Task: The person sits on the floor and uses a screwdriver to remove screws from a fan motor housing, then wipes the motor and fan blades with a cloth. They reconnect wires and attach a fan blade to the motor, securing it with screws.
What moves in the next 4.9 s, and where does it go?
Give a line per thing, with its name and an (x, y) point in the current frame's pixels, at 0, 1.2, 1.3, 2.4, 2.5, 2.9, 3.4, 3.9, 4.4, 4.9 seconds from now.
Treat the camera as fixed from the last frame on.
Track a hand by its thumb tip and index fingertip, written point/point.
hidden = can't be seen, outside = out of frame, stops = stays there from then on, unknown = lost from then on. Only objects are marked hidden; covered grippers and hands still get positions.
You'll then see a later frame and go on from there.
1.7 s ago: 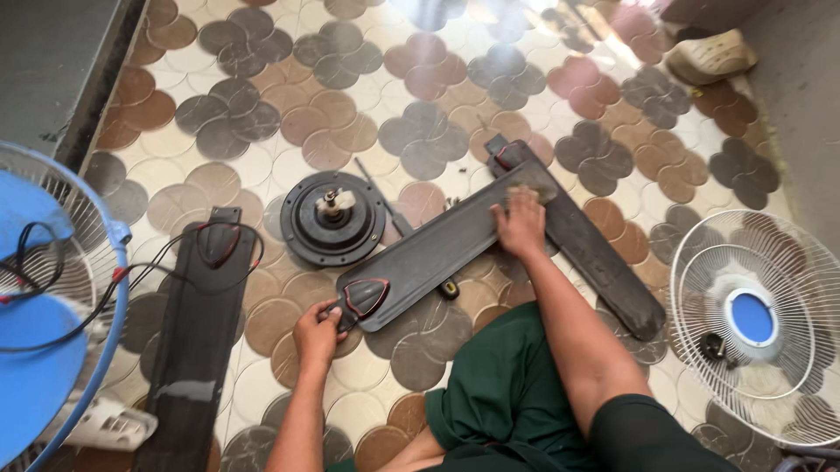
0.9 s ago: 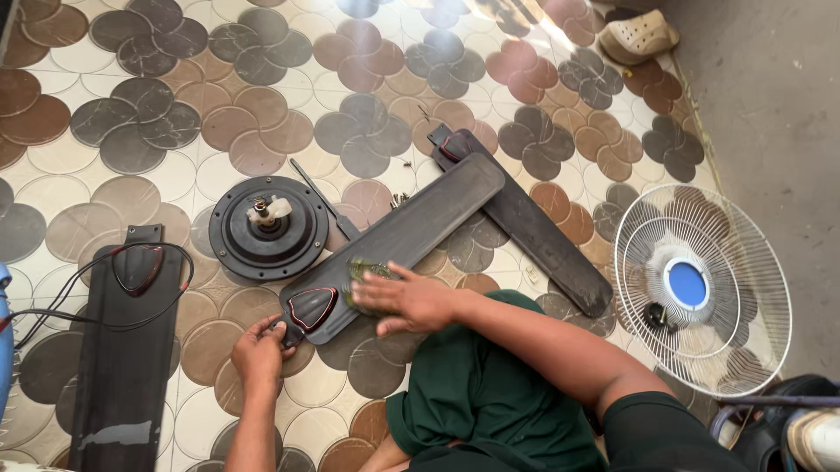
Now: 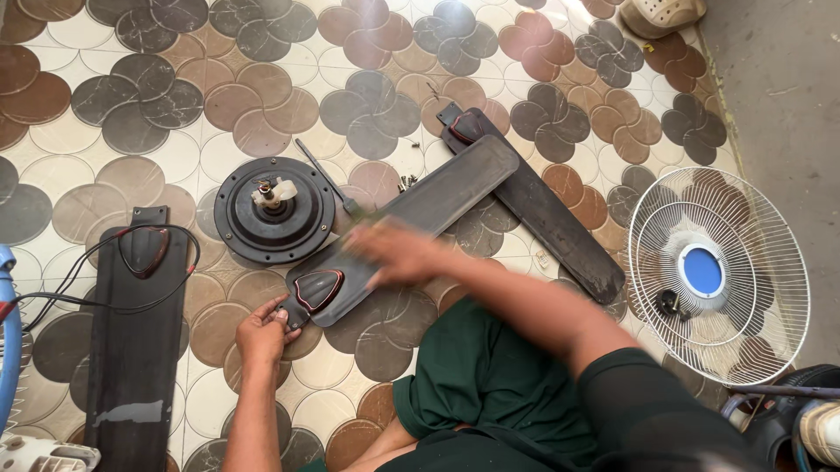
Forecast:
dark ceiling fan blade: (407, 228) (415, 224) (411, 219) (397, 208) (400, 206) (393, 211) (395, 212) (394, 225) (386, 227) (384, 221)
small green patterned cloth: (361, 223) (511, 193) (495, 200) (305, 283) (316, 292) (323, 253) (289, 309) (343, 253) (368, 211) (341, 272)
left hand: (285, 312)/(286, 297) (290, 303)/(280, 297) (292, 305)/(283, 292) (272, 290)/(284, 288) (272, 291)/(278, 283) (251, 284)/(280, 285) (244, 284)/(275, 287) (284, 301)/(272, 293) (289, 304)/(278, 304) (286, 294)/(275, 292)
right hand: (372, 286)/(351, 245) (544, 165)/(513, 164) (529, 165)/(501, 164) (305, 292)/(296, 253) (339, 298)/(314, 275) (299, 289)/(306, 236) (304, 339)/(273, 307) (367, 257)/(347, 245) (371, 244)/(362, 202) (355, 326)/(343, 269)

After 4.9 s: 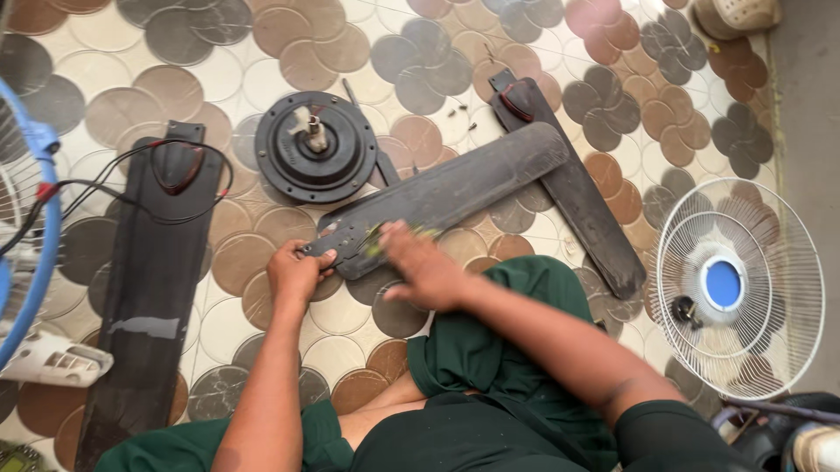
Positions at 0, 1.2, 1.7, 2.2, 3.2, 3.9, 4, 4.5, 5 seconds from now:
dark ceiling fan blade: (440, 198) (447, 209) (441, 209) (450, 190) (455, 171) (445, 188) (451, 186) (513, 197) (508, 205)
small green patterned cloth: (390, 240) (438, 228) (512, 160) (362, 240) (355, 313) stops
round black fan motor: (315, 147) (315, 147) (315, 147) (315, 147) (315, 147) (315, 147) (315, 147) (315, 147) (303, 169)
left hand: (331, 252)/(319, 248) (353, 263)/(335, 227) (354, 265)/(337, 225) (347, 255)/(328, 218) (321, 248)/(323, 223) (308, 228)/(324, 238) (277, 223)/(302, 226) (311, 235)/(314, 233) (317, 211)/(239, 199)
right hand: (392, 297)/(390, 238) (443, 266)/(438, 220) (487, 183)/(514, 153) (356, 299)/(366, 236) (437, 203)/(413, 189) (433, 197)/(418, 199) (446, 186)/(431, 188) (487, 140)/(482, 129) (472, 159)/(467, 152)

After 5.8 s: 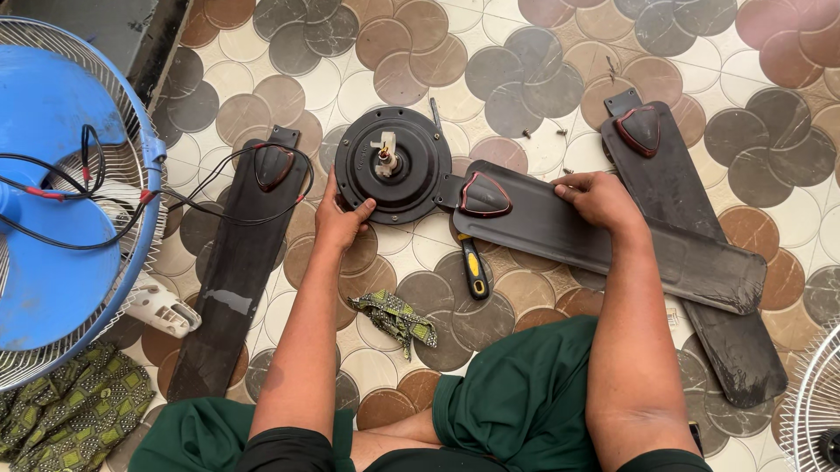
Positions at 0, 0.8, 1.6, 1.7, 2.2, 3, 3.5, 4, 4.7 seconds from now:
small metal screw: (526, 134) (526, 134) (516, 138) (498, 137) hidden hidden hidden hidden hidden
left hand: (374, 203)/(332, 162) (363, 217)/(339, 201) (437, 229)/(431, 192) (437, 229)/(430, 193) (433, 228)/(422, 189) stops
right hand: (558, 189)/(556, 184) (541, 160)/(545, 132) (519, 143)/(516, 136) (501, 147)/(499, 136) (490, 152)/(496, 158) (484, 157)/(493, 159) (483, 161)/(492, 165) (451, 164)/(447, 154) (434, 171)/(435, 166)

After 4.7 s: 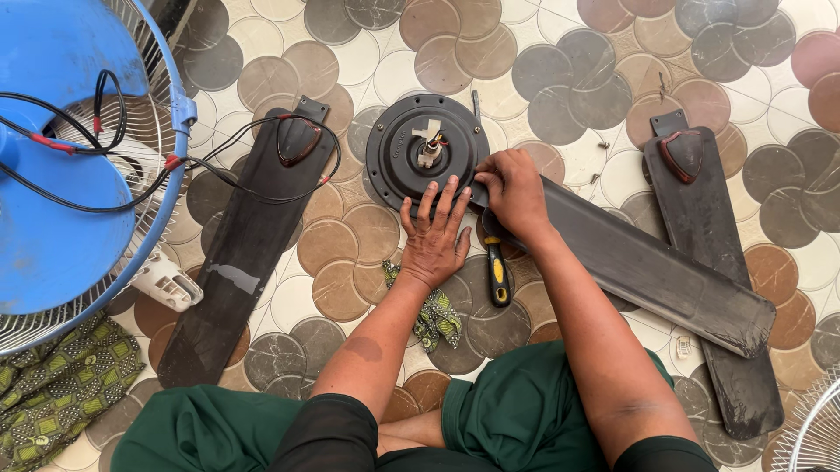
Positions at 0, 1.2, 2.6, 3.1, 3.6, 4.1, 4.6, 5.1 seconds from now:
right hand: (482, 175)/(485, 170) (477, 175)/(493, 177) (489, 182)/(493, 178) (482, 189)/(490, 177) (484, 188)/(489, 180) (529, 274)/(544, 174) (524, 274)/(537, 179) (525, 265)/(536, 171)

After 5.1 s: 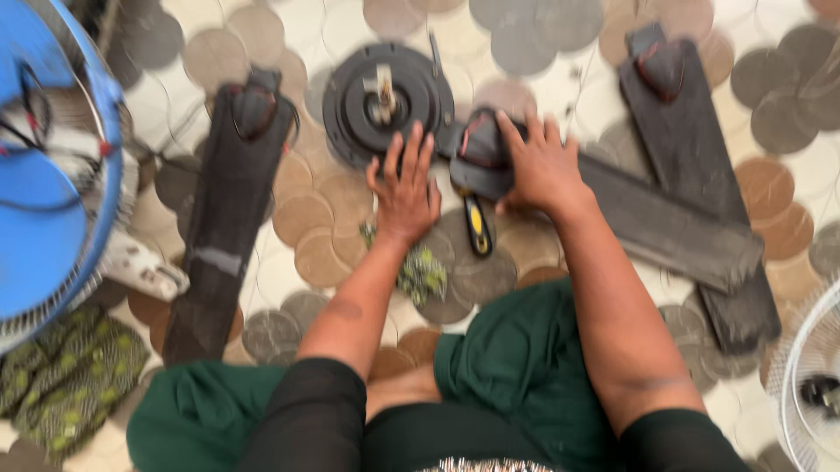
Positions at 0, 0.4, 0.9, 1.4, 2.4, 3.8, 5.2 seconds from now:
black and yellow screwdriver: (469, 198) (469, 194) (468, 229) (468, 186) (547, 27) (596, 17) (509, 24)
left hand: (430, 182)/(428, 136) (428, 174)/(425, 128) (431, 171)/(427, 123) (436, 169)/(431, 122) (437, 173)/(447, 132) (436, 172)/(446, 132) (615, 32)/outside
right hand: (502, 209)/(501, 106) (473, 238)/(497, 195) (458, 289)/(462, 266) (438, 211)/(462, 181) (503, 64)/(518, 43) (532, 32)/outside (435, 77)/(448, 47)

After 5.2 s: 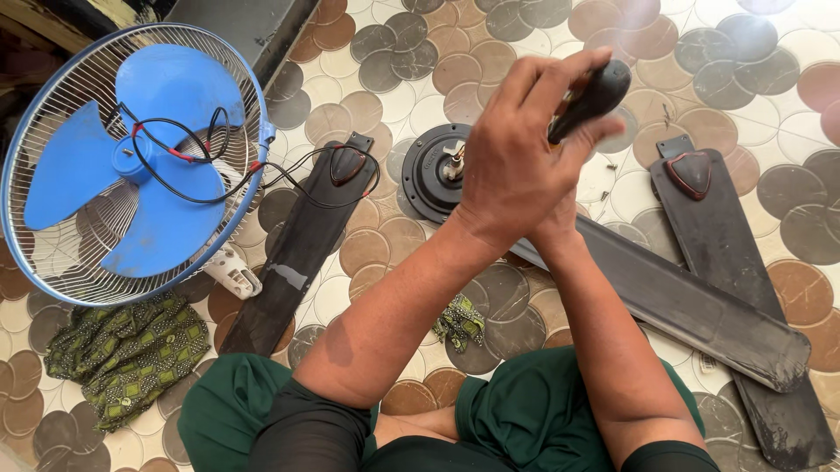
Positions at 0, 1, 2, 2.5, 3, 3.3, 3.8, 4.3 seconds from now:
black and yellow screwdriver: (567, 121) (580, 114) (593, 129) (572, 80) (561, 57) (554, 60) (558, 82) (516, 46)
left hand: (634, 123)/(607, 55) (590, 103)/(616, 77) (641, 136)/(630, 94) (642, 118)/(646, 67) (589, 68)/(590, 11) (567, 55)/(589, 12) (565, 78)/(591, 32) (572, 71)/(506, 3)
right hand: (503, 158)/(515, 140) (526, 155)/(538, 141) (513, 183)/(517, 144) (501, 177)/(514, 145) (504, 179)/(511, 165) (511, 179)/(506, 175) (505, 176)/(511, 162) (500, 174)/(501, 150)

